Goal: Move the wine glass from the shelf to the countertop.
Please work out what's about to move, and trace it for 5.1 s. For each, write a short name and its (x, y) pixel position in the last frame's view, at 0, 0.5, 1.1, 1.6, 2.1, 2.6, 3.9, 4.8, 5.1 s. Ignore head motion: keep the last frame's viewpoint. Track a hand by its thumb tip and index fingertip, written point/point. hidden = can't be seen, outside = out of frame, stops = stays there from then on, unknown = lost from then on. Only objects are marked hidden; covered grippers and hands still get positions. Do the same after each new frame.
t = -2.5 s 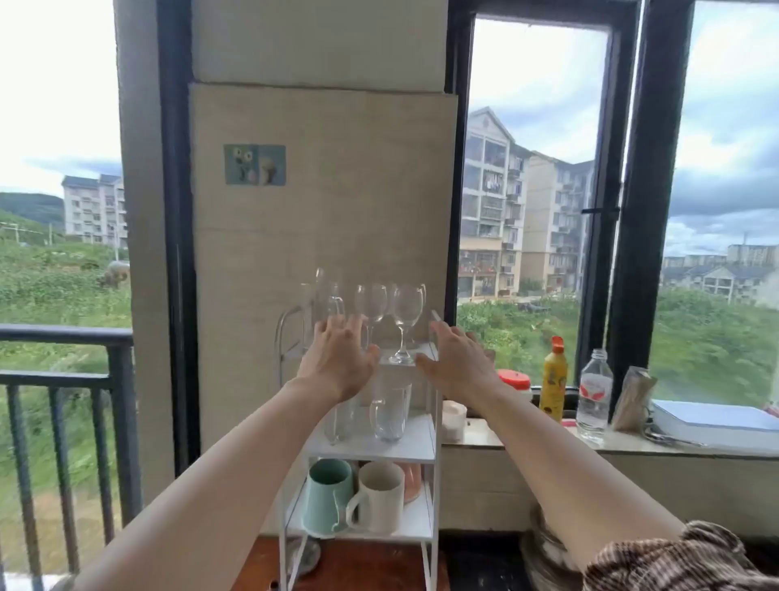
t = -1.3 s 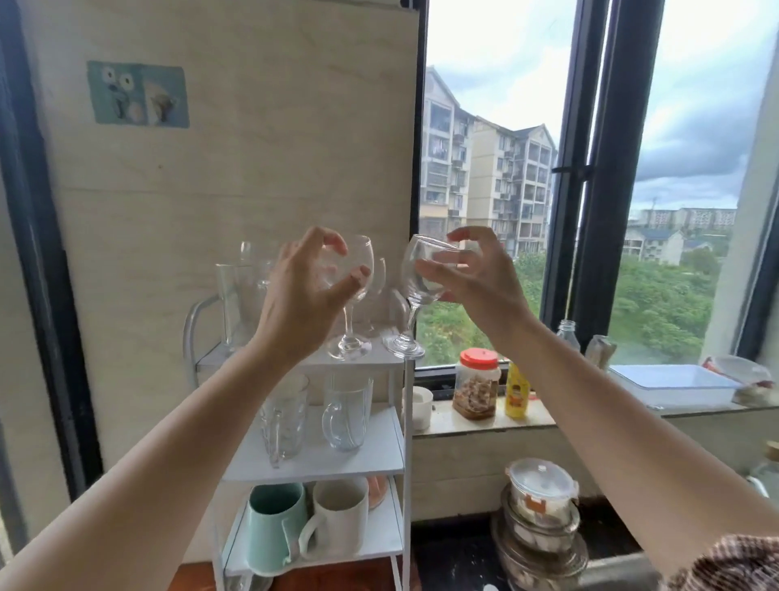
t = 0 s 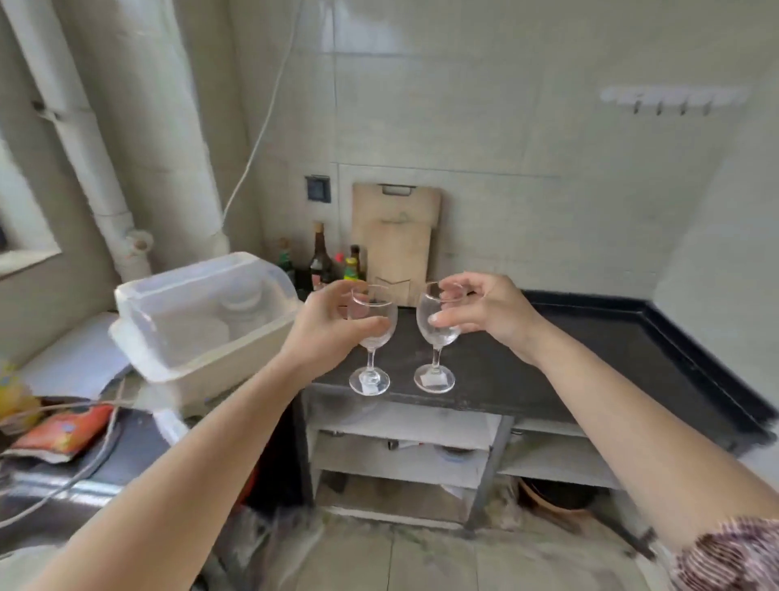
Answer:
small wine glass: (371, 331) (464, 286) (480, 284) (476, 284) (476, 286) hidden hidden hidden hidden
small wine glass: (438, 330) (499, 287) (502, 287) (495, 290) stops
left hand: (388, 324)/(376, 288) (473, 282)/(465, 263) (488, 283)/(477, 272) (483, 284)/(477, 274) (480, 284)/(474, 272) (449, 265)/(443, 259) unknown
right hand: (431, 322)/(435, 290) (493, 282)/(503, 264) (498, 284)/(503, 272) (492, 286)/(497, 276) (492, 285)/(496, 275) (465, 260)/(465, 255) unknown

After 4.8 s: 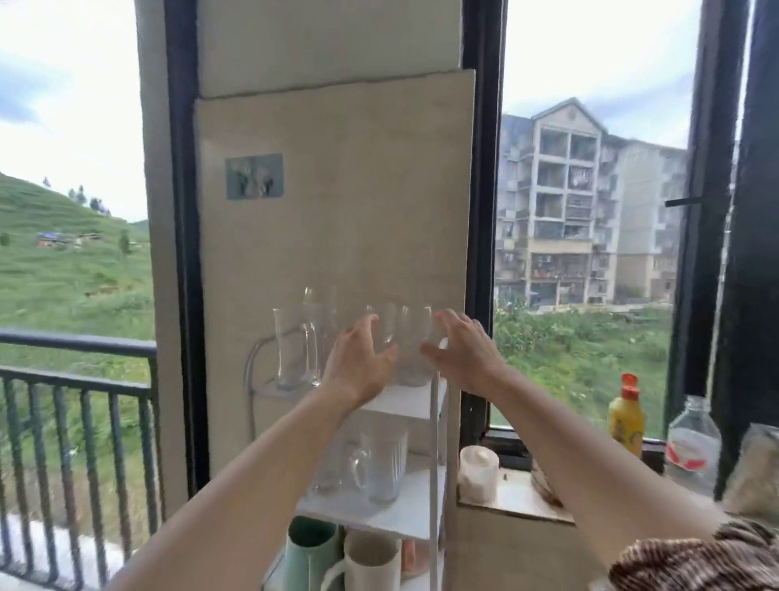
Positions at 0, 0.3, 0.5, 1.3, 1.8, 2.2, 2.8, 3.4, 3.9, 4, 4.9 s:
small wine glass: (382, 333) (382, 333) (381, 333) (423, 299) outside hidden hidden hidden hidden hidden hidden
small wine glass: (415, 339) (415, 339) (415, 337) (493, 312) hidden hidden hidden hidden hidden hidden hidden
left hand: (396, 341)/(373, 314) (395, 320)/(361, 311) (399, 323)/(365, 308) (449, 291)/(413, 266) outside unknown
right hand: (420, 342)/(432, 319) (408, 322)/(433, 305) (400, 318)/(422, 313) (490, 286)/(505, 282) outside unknown

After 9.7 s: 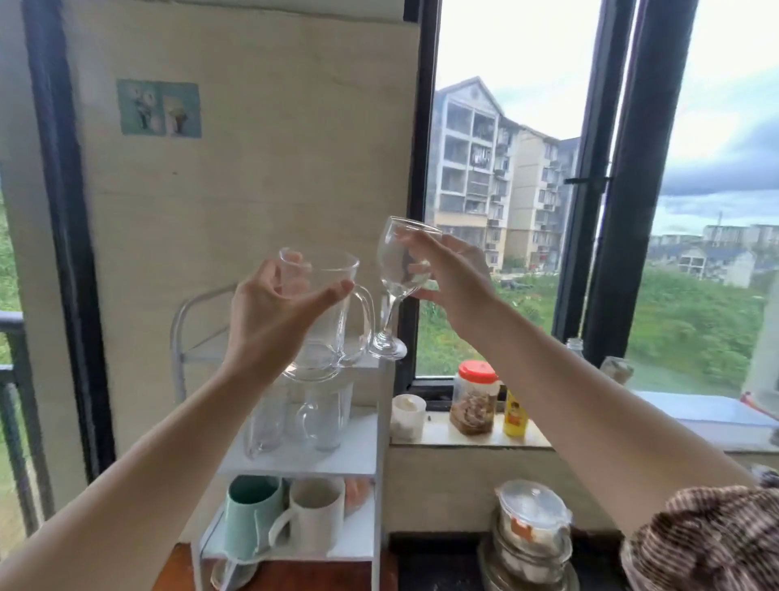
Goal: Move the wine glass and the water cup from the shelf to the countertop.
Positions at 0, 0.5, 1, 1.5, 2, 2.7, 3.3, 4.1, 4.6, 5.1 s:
large wine glass: (402, 275) outside hidden hidden hidden hidden hidden hidden hidden hidden
flared glass cup with handle: (319, 314) outside hidden hidden hidden hidden hidden hidden hidden hidden
left hand: (354, 281)/(313, 261) outside unknown
right hand: (395, 239)/(402, 246) outside unknown

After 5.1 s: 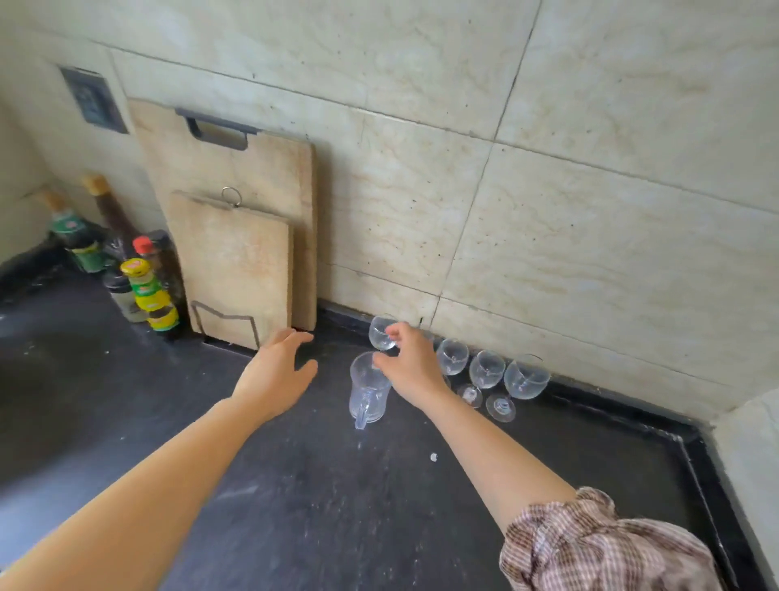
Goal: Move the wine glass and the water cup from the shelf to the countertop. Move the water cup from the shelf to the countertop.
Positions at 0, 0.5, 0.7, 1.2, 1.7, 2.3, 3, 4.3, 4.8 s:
left hand: (315, 357)/(311, 330) outside unknown
right hand: (375, 352)/(385, 329) outside unknown

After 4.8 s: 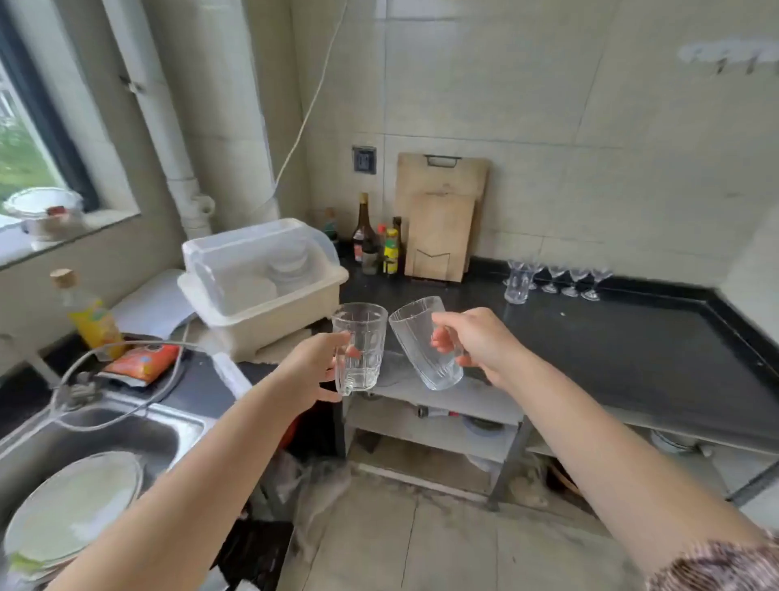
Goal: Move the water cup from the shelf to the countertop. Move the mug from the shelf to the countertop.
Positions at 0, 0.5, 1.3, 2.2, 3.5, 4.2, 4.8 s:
faceted glass cup with handle: (359, 347) (493, 284) (574, 271) (567, 268) (569, 266) hidden hidden
ribbed glass cup with handle: (427, 344) (544, 284) (604, 280) (592, 275) (597, 267) hidden hidden
left hand: (351, 339)/(359, 348) (486, 284)/(492, 294) (562, 281)/(569, 286) (555, 288)/(560, 294) (505, 279)/(498, 281) (243, 407)/(215, 411) unknown
right hand: (434, 317)/(433, 338) (555, 275)/(550, 287) (609, 283)/(602, 293) (591, 293)/(584, 299) (525, 278)/(524, 274) (295, 368)/(284, 349) outside

